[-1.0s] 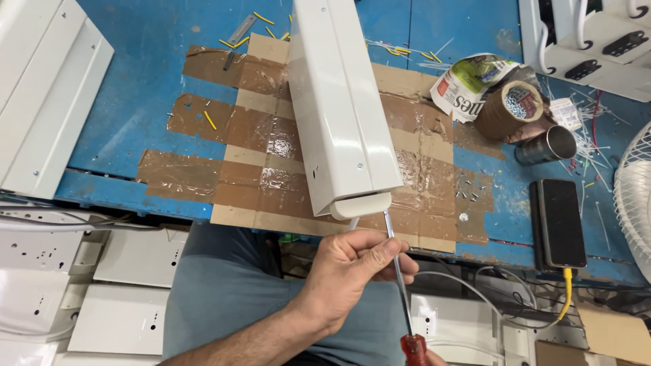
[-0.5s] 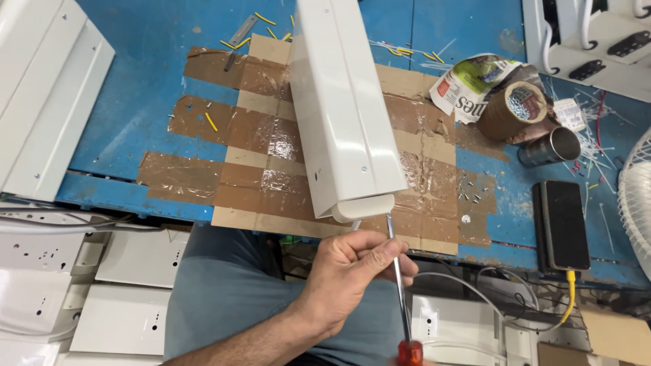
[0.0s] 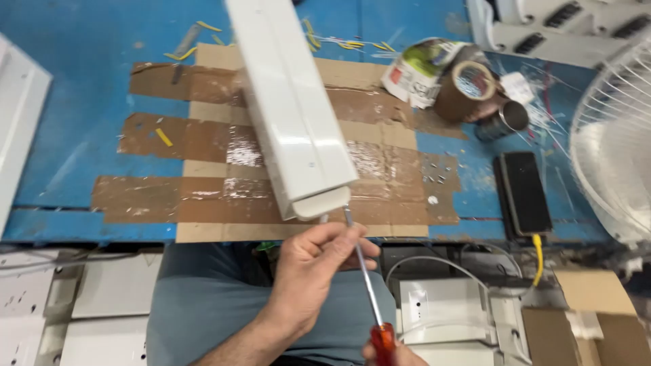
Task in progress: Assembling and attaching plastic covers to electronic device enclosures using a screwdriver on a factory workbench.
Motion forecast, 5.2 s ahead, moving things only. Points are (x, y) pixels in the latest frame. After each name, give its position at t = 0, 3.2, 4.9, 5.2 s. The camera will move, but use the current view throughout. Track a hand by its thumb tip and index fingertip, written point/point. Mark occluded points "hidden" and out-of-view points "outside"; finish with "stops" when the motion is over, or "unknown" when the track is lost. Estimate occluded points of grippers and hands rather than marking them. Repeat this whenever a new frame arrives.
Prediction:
left hand: (354, 234)/(369, 239) (319, 229)/(335, 228) (285, 206)/(308, 199) (279, 204)/(305, 198)

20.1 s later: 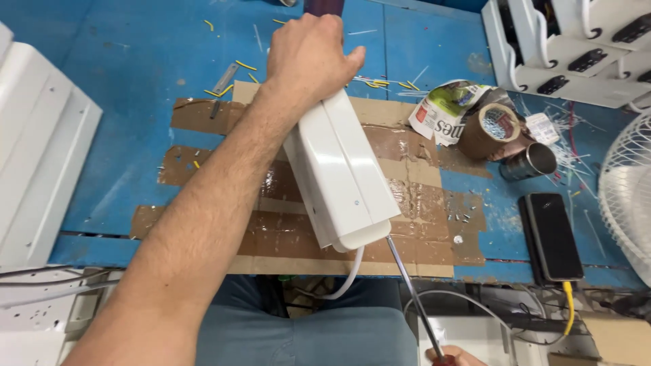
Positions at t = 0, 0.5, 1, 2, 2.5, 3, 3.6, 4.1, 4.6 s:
red-handled screwdriver: hidden hidden (418, 313) hidden hidden (372, 324) (415, 234) hidden hidden
left hand: (358, 52)/(330, 51) (362, 53)/(329, 45) (358, 55)/(331, 46) (346, 40)/(325, 41) (344, 33)/(326, 40) (348, 37)/(326, 37) (345, 49)/(321, 28) stops

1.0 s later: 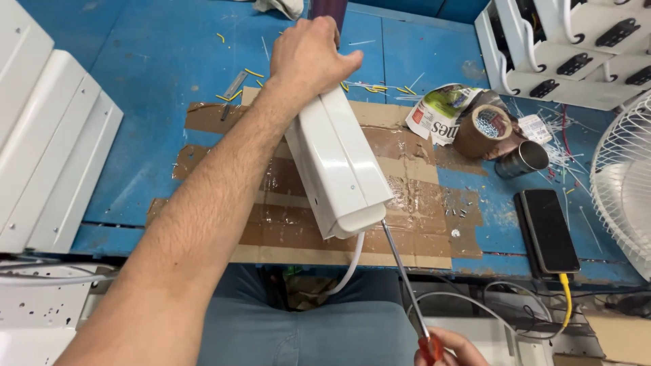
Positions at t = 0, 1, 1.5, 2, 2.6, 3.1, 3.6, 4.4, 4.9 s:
white device enclosure with power cord: (332, 144) (334, 146) (333, 149) (328, 149) (333, 142) (339, 143) (338, 145) (294, 201) (262, 241)
red-handled screwdriver: (418, 310) hidden hidden (372, 318) (412, 226) hidden hidden hidden hidden
left hand: (354, 58)/(329, 50) (343, 44)/(323, 45) (341, 38)/(324, 45) (344, 40)/(324, 41) (341, 51)/(320, 33) (343, 55)/(323, 37) (340, 53)/(322, 36) (293, 332)/(297, 315) (209, 341)/(237, 293)

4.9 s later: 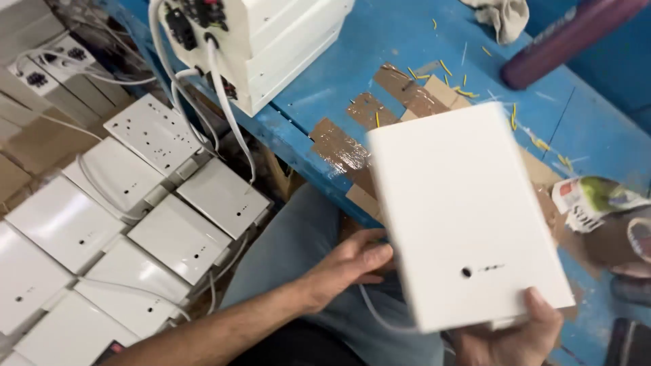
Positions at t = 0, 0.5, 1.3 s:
white device enclosure with power cord: (468, 219) (348, 254) (297, 246)
left hand: (392, 253)/(392, 237) (350, 241)/(388, 257) (236, 255)/(265, 257)
right hand: (526, 299)/(524, 255) (366, 326)/(362, 299) (335, 269)/(339, 261)

